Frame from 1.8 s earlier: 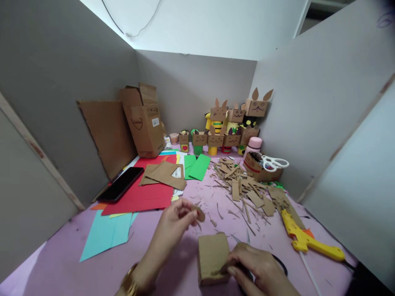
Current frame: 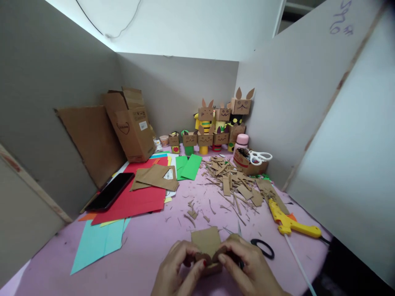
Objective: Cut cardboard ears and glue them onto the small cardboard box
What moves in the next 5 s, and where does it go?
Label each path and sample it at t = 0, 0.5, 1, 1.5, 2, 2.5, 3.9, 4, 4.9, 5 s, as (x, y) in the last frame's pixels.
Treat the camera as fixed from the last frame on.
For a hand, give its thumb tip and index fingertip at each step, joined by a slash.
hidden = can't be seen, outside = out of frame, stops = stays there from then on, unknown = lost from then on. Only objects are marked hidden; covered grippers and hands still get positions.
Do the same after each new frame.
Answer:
left hand: (204, 259)/(203, 268) (199, 257)/(200, 266) (204, 265)/(205, 256) (201, 261)/(207, 267) (201, 261)/(207, 266) (204, 263)/(209, 269) (202, 261)/(208, 264) stops
right hand: (223, 255)/(218, 265) (221, 258)/(215, 248) (227, 259)/(220, 246) (222, 256)/(216, 265) (222, 259)/(215, 266) stops

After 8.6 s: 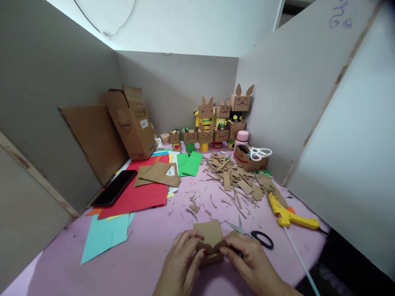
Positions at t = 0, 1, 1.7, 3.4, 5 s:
leaf-shaped cardboard ear: (219, 246) (219, 245) (216, 246) hidden outside
left hand: (201, 249)/(209, 255) (202, 249)/(209, 253) (205, 261)/(193, 225) unknown
right hand: (222, 248)/(215, 257) (221, 248)/(215, 258) (220, 262)/(216, 235) unknown

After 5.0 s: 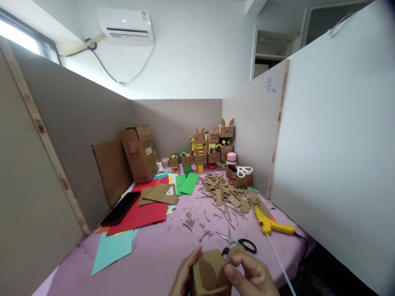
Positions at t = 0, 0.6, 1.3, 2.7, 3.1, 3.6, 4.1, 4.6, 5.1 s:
leaf-shaped cardboard ear: hidden hidden (194, 260) (192, 270) (191, 271) (192, 270) stops
leaf-shaped cardboard ear: (224, 274) (219, 266) (209, 260) (207, 269) (207, 269) (207, 268) stops
right hand: (226, 268)/(227, 279) (229, 270)/(223, 257) (204, 293)/(207, 238) (207, 272)/(205, 278) stops

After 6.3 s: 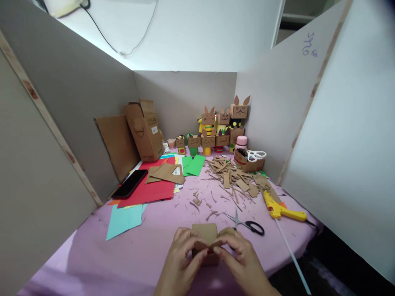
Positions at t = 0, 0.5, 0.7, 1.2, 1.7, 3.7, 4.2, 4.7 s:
small cardboard box: (205, 244) (205, 244) (205, 244) (205, 244) (205, 243) (192, 187) (196, 180) (200, 182)
leaf-shaped cardboard ear: (201, 245) (201, 245) (201, 245) (202, 245) (200, 246) (189, 178) (192, 172) (195, 173)
leaf-shaped cardboard ear: (215, 244) (215, 244) (215, 244) (216, 246) (215, 245) (197, 177) (199, 171) (202, 173)
left hand: (208, 248)/(208, 254) (207, 249)/(207, 256) (207, 249)/(207, 257) (207, 250)/(208, 256) (209, 253)/(208, 239) (189, 188)/(184, 176) (194, 181)/(190, 170) (195, 182)/(191, 171)

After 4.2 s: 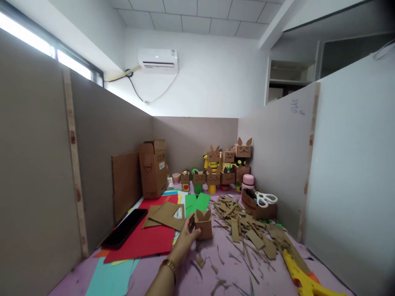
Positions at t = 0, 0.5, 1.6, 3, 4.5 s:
small cardboard box: (203, 227) (207, 230) (208, 236) (180, 221) (165, 219)
leaf-shaped cardboard ear: (199, 215) (202, 218) (205, 225) (165, 224) (149, 223)
leaf-shaped cardboard ear: (207, 215) (210, 218) (213, 226) (168, 214) (151, 212)
black-handled scissors: (252, 292) (252, 292) (252, 292) hidden (186, 222)
left hand: (201, 228)/(197, 212) (203, 230)/(198, 214) (205, 236)/(201, 218) (172, 220)/(167, 216) (159, 222)/(148, 220)

